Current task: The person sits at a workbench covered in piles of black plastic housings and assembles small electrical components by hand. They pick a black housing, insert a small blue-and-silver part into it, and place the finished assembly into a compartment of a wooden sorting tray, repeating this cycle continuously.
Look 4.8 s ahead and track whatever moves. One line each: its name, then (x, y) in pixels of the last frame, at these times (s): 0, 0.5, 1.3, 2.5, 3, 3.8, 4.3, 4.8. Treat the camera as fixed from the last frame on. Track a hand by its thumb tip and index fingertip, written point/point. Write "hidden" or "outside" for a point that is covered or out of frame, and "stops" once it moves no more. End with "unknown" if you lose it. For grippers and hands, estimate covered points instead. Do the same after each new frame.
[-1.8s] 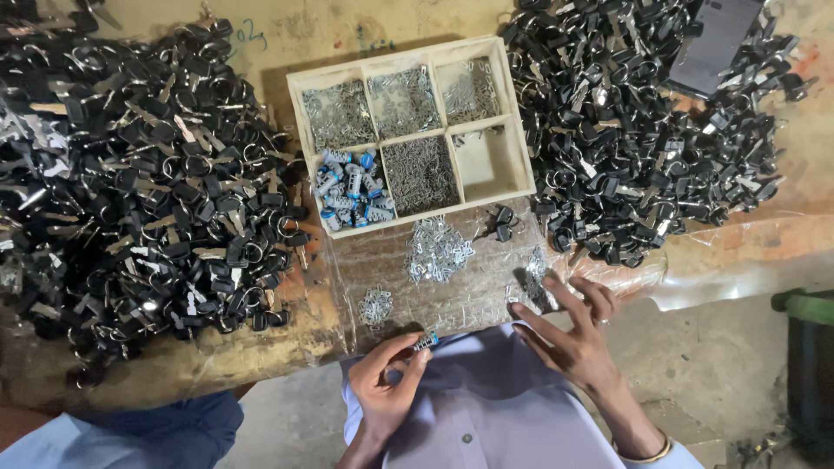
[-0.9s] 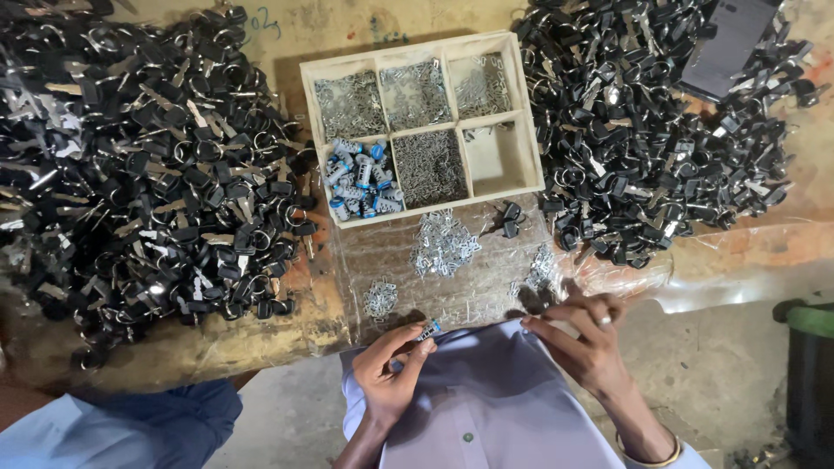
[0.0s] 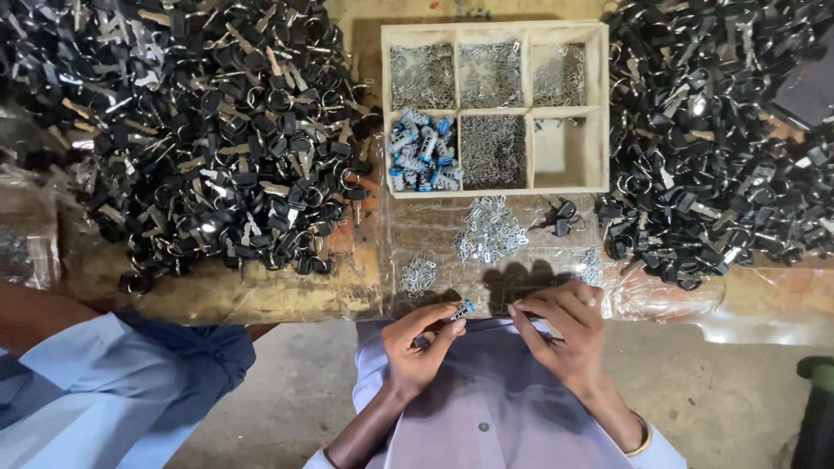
blue-and-silver lock cylinder: (461, 310) (459, 310) (479, 314) (469, 312) (466, 313) (422, 318) (438, 318) (443, 315)
left hand: (457, 324)/(451, 308) (456, 324)/(450, 307) (468, 330)/(466, 316) (464, 327)/(458, 307) (456, 329)/(454, 314) (421, 333)/(411, 319) (434, 335)/(426, 318) (440, 331)/(432, 317)
right hand: (513, 309)/(519, 300) (497, 333)/(499, 324) (528, 313)/(523, 293) (513, 330)/(510, 316) (476, 321)/(487, 306) (465, 334)/(451, 309) (477, 317)/(486, 285) (473, 330)/(468, 319)

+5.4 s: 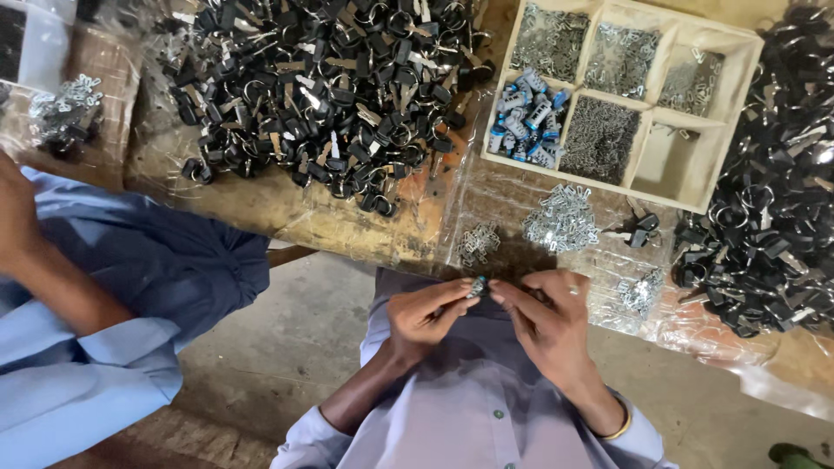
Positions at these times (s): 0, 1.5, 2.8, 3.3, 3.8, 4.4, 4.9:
blue-and-silver lock cylinder: (478, 287) (476, 290) (494, 294) (491, 290) (497, 289) stops
left hand: (466, 301)/(464, 284) (465, 304)/(464, 288) (483, 307)/(479, 290) (477, 303)/(477, 287) (483, 303)/(482, 287) (488, 303)/(487, 283) (490, 304)/(493, 294)
right hand: (494, 300)/(493, 280) (499, 304)/(495, 283) (523, 292)/(522, 275) (524, 294)/(549, 267) (550, 323)/(549, 306) (535, 307)/(537, 295) (509, 314)/(518, 296)

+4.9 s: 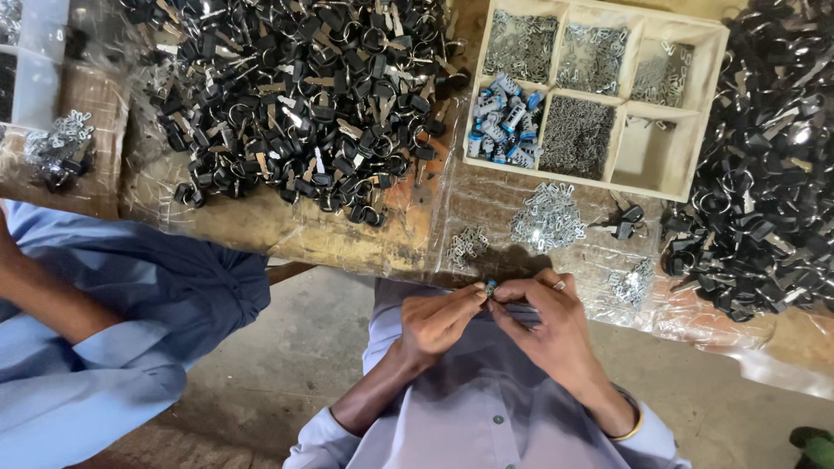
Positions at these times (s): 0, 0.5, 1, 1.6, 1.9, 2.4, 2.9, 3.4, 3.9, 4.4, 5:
blue-and-silver lock cylinder: (489, 289) (500, 320) (506, 309) hidden hidden hidden hidden hidden hidden hidden hidden
black-headed keys on ring: (625, 221) (593, 264) (564, 303) hidden hidden hidden hidden hidden hidden hidden hidden
black-headed keys on ring: hidden hidden hidden hidden hidden (785, 248) (685, 247) (659, 246) (649, 227) (632, 220) (632, 220)
blue-and-silver lock cylinder: hidden hidden hidden hidden hidden hidden (556, 96) (562, 127) (586, 126) (580, 109) (584, 109)
left hand: (478, 302)/(479, 292) (498, 324)/(502, 308) (499, 307)/(508, 296) (511, 376)/(516, 342) (506, 357)/(505, 329) (546, 157)/(544, 138) (550, 121)/(531, 104) (590, 143)/(583, 124) (578, 137)/(586, 113) (572, 126)/(580, 94) (577, 120)/(575, 91)
right hand: (495, 310)/(502, 292) (601, 251)/(618, 231) (553, 314)/(556, 298) (789, 241)/(795, 218) (787, 258)/(814, 223) outside (689, 254)/(697, 249) (675, 241)/(692, 240) (665, 233)/(677, 221) (600, 126)/(609, 111) (608, 107)/(598, 90)

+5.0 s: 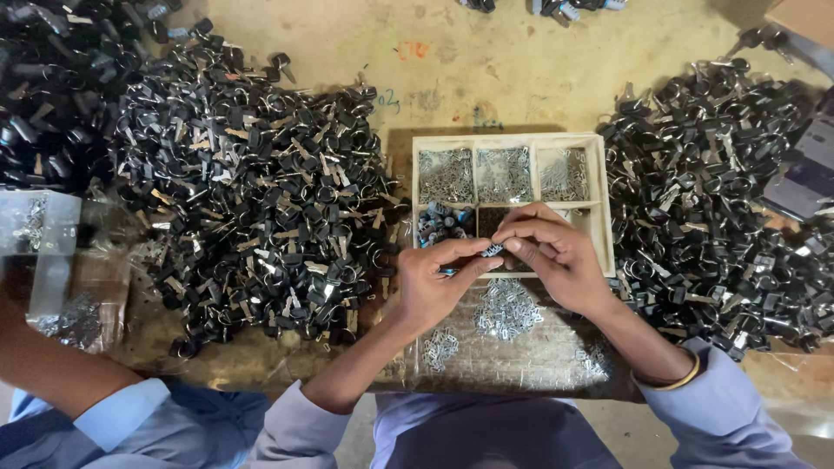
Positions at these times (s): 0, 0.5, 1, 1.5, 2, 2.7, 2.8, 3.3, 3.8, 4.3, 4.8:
right hand: (511, 247)/(498, 238) (508, 245)/(498, 240) (514, 237)/(504, 221) (512, 236)/(526, 228) (506, 252)/(495, 242) (514, 244)/(508, 231) (510, 255)/(511, 239) (516, 240)/(517, 229) (499, 261)/(495, 249) (510, 243)/(512, 235) (501, 259)/(493, 249)

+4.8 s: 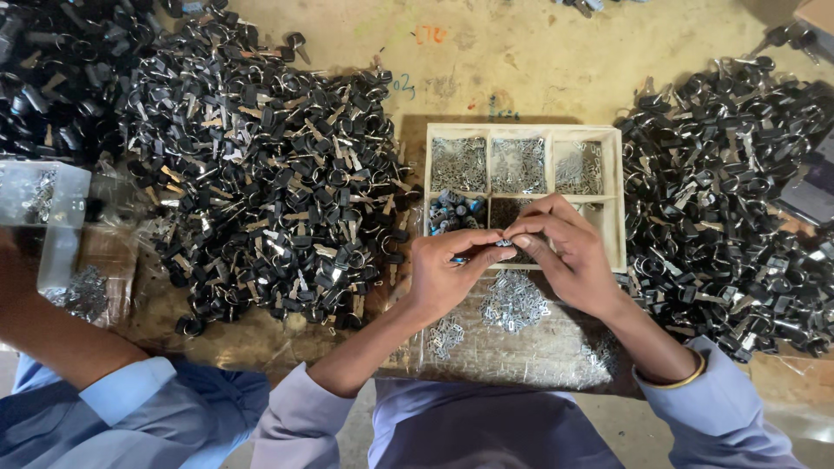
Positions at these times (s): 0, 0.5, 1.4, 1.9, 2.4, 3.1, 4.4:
right hand: (518, 242)/(511, 231) (528, 237)/(520, 223) (532, 229)/(533, 218) (524, 239)/(521, 230) (528, 239)/(524, 228) (532, 232)/(528, 219) (582, 231)/(572, 196)

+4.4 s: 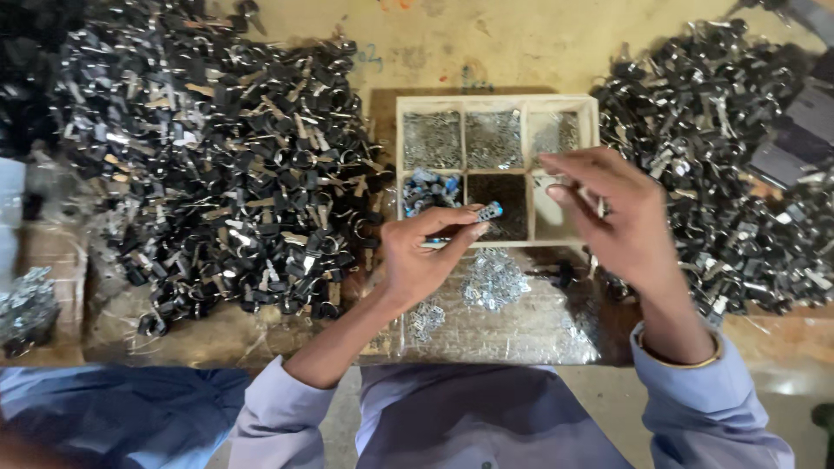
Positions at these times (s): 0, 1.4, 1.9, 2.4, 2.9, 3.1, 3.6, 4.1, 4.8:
blue-and-silver lock cylinder: (487, 212) (462, 371) (464, 368) (467, 367) (449, 369) (448, 368) (455, 368) stops
left hand: (477, 226)/(474, 213) (457, 382)/(451, 366) (460, 381)/(453, 365) (460, 384)/(455, 370) (445, 382)/(440, 368) (446, 383)/(438, 368) (452, 385)/(443, 371) stops
right hand: (556, 199)/(545, 162) (557, 394)/(547, 375) (506, 368)/(504, 357) (480, 382)/(486, 357) (477, 356)/(475, 329) (478, 371)/(490, 330) (502, 395)/(492, 380) (525, 359)/(532, 349) (512, 368)/(503, 354)

